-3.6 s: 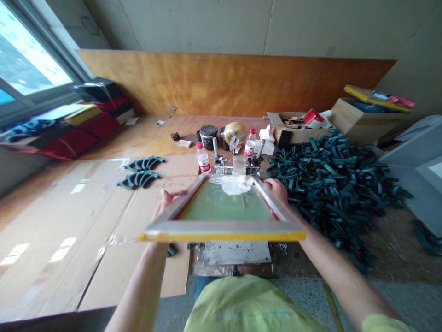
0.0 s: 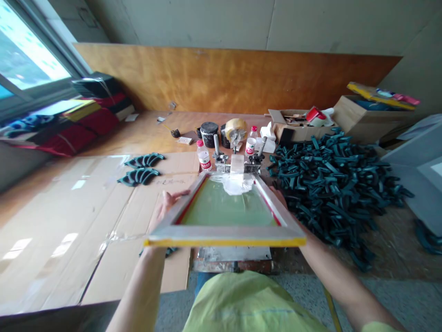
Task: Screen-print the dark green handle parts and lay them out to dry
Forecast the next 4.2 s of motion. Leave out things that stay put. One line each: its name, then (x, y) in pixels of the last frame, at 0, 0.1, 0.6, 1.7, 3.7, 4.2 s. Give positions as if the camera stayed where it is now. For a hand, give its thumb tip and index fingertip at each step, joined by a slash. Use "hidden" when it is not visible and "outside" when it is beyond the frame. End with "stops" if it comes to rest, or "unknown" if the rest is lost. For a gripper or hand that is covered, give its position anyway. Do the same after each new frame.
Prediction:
screen printing frame with yellow tape: (227, 208) (228, 224) (230, 223) (232, 169) (229, 203) (229, 223)
small ink-covered squeegee: (237, 165) (237, 165) (237, 197) hidden (238, 164) (237, 183)
left hand: (173, 194)/(189, 196) (186, 213)/(192, 209) (199, 223)/(197, 216) (168, 164)/(189, 169) (170, 189)/(186, 192) (199, 222)/(196, 215)
right hand: (259, 194)/(255, 192) (261, 183)/(258, 180) (244, 198)/(238, 201) (259, 185)/(259, 184) (257, 190)/(254, 191) (238, 190)/(238, 187)

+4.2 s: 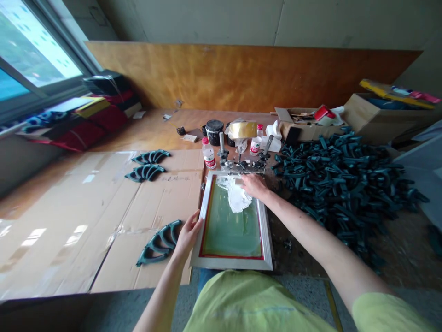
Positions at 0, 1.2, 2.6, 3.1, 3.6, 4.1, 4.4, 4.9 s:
screen printing frame with yellow tape: (233, 221) hidden (244, 161) (244, 161) (244, 161) (244, 161) (244, 161) (235, 197)
small ink-covered squeegee: (241, 182) (243, 159) stops
dark green handle part: (174, 231) (174, 231) (174, 231) (169, 233) (147, 200) (148, 188) stops
dark green handle part: (166, 237) (166, 237) (166, 237) (164, 238) (143, 202) (141, 189) stops
dark green handle part: (157, 244) (157, 244) (157, 244) (155, 244) (134, 203) (134, 189) (135, 193) (135, 193)
dark green handle part: (148, 255) (148, 255) (148, 255) (145, 256) (122, 206) (125, 191) (127, 195) (127, 195)
dark green handle part: hidden hidden (142, 270) (140, 271) (114, 214) (117, 196) stops
dark green handle part: hidden hidden (288, 205) (288, 202) (280, 203) (244, 199) (241, 201) hidden
right hand: (242, 189)/(242, 185) (265, 176)/(267, 177) (292, 209)/(292, 209) (285, 206)/(290, 206) (277, 201)/(286, 201) (254, 203)/(247, 198) (249, 206)/(240, 203) (272, 185)/(267, 180)

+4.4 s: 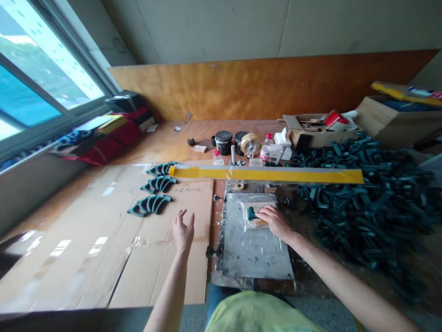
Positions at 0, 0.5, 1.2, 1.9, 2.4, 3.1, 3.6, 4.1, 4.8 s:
screen printing frame with yellow tape: (262, 176) (252, 215) (247, 237) (248, 240) (252, 173) (244, 170) (244, 170) (247, 224) (247, 236)
small ink-covered squeegee: (255, 170) (255, 170) (260, 218) (252, 184) hidden hidden hidden (252, 174) (257, 210)
dark green handle part: (254, 214) hidden hidden hidden (257, 214) (191, 242) stops
dark green handle part: hidden hidden hidden hidden hidden (321, 226) (255, 213) hidden hidden
left hand: (192, 214)/(187, 210) (198, 197)/(209, 200) (217, 229)/(215, 221) (213, 226)/(212, 217) (195, 179)/(206, 180) (195, 240)/(187, 254) (201, 193)/(206, 193) (197, 207)/(209, 206) (217, 232)/(215, 224)
right hand: (263, 218)/(253, 216) (286, 196)/(280, 191) (265, 216)/(259, 220) (254, 187)/(248, 172) (264, 218)/(263, 210) (322, 231)/(317, 232) (254, 215)/(250, 214) (276, 198)/(272, 195) (264, 213)/(260, 215)

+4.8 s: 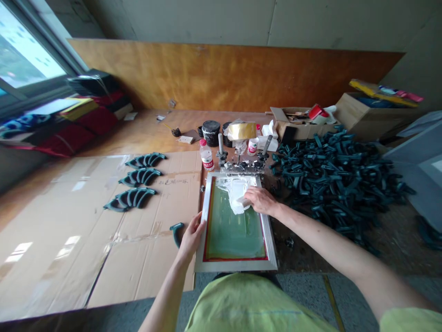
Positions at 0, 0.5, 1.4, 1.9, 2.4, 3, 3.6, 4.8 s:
screen printing frame with yellow tape: (235, 223) (235, 223) (236, 158) (236, 158) (236, 158) (237, 214) (235, 222) (240, 175)
small ink-covered squeegee: (245, 198) (244, 206) hidden hidden hidden (242, 165) (245, 198) (243, 163)
dark green handle part: hidden hidden (244, 199) (160, 245) (170, 250) (166, 246) stops
dark green handle part: hidden hidden hidden (294, 207) (255, 197) hidden hidden (245, 202)
left hand: (205, 221)/(203, 214) (205, 221)/(203, 215) (208, 190)/(214, 190) (164, 239)/(166, 255) (181, 221)/(175, 231) (185, 197)/(198, 197) (206, 220)/(203, 213) (180, 169)/(196, 172)
right hand: (252, 200)/(247, 203) (249, 205)/(245, 207) (249, 204)/(248, 203) (297, 207)/(295, 209) (257, 201)/(253, 195) unknown

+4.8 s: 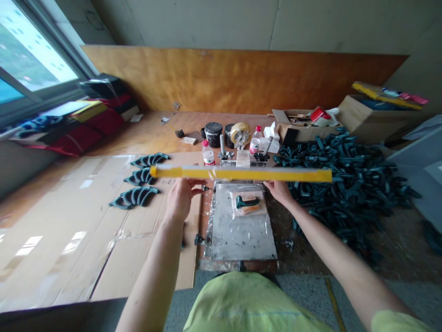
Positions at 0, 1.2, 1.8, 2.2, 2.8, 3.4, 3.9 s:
screen printing frame with yellow tape: (240, 174) (235, 156) (235, 156) (236, 211) (236, 221) (235, 222) (240, 165)
small ink-covered squeegee: (242, 159) (242, 159) (242, 159) (242, 159) (243, 200) (246, 196) hidden
dark green handle part: (246, 202) hidden hidden (161, 244) stops
dark green handle part: hidden (304, 226) (245, 203) hidden hidden hidden (246, 203)
right hand: (263, 183)/(263, 180) (307, 231)/(307, 223) (256, 206)/(245, 201) unknown

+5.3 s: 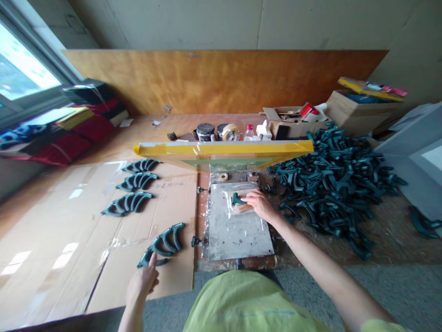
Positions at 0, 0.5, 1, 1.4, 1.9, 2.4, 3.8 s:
screen printing frame with yellow tape: (228, 155) (229, 160) (232, 220) (232, 221) (232, 221) (234, 185) (246, 154)
small ink-covered squeegee: hidden hidden hidden (241, 204) (241, 196) (236, 162) (236, 162)
dark green handle part: (239, 199) (241, 201) hidden hidden hidden (241, 203) (141, 271)
left hand: (160, 255)/(157, 272) (163, 166)/(183, 170) (201, 218)/(196, 211) (200, 219)/(199, 214) (200, 218)/(199, 214) (170, 177)/(186, 179) (147, 264)/(145, 271)
right hand: (247, 203)/(240, 201) (259, 197)/(250, 191) unknown

